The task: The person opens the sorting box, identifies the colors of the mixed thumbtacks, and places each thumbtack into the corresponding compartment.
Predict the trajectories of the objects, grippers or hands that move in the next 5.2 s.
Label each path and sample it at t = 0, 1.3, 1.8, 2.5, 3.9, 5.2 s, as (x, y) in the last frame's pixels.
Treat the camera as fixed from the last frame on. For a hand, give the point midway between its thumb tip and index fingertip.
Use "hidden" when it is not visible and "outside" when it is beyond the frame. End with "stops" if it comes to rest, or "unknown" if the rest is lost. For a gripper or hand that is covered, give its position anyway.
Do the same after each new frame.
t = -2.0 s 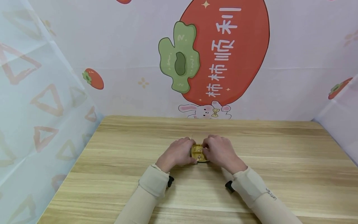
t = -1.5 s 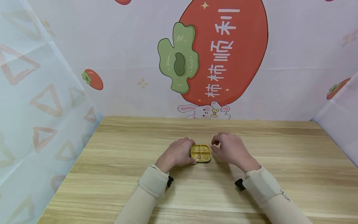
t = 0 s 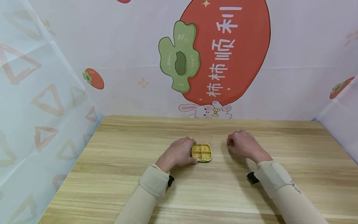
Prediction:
blue thumbtack: hidden hidden (225, 145) (214, 147) hidden (200, 149)
right hand: (228, 148) (229, 147) (225, 146) (212, 148) (198, 150) (208, 149)

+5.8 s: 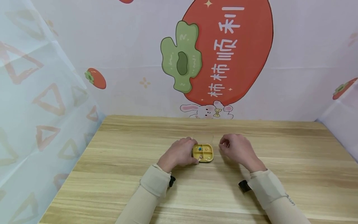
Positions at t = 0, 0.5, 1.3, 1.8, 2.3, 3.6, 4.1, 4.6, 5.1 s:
right hand: (220, 147) (220, 145) (209, 144) (213, 135) (212, 139) (211, 145) (211, 146) (211, 149) (210, 152)

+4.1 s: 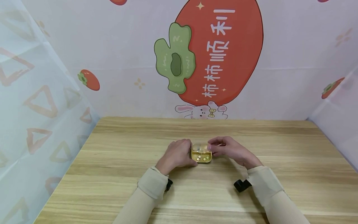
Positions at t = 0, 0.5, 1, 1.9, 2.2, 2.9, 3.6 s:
right hand: (206, 146) (206, 149) (205, 151) stops

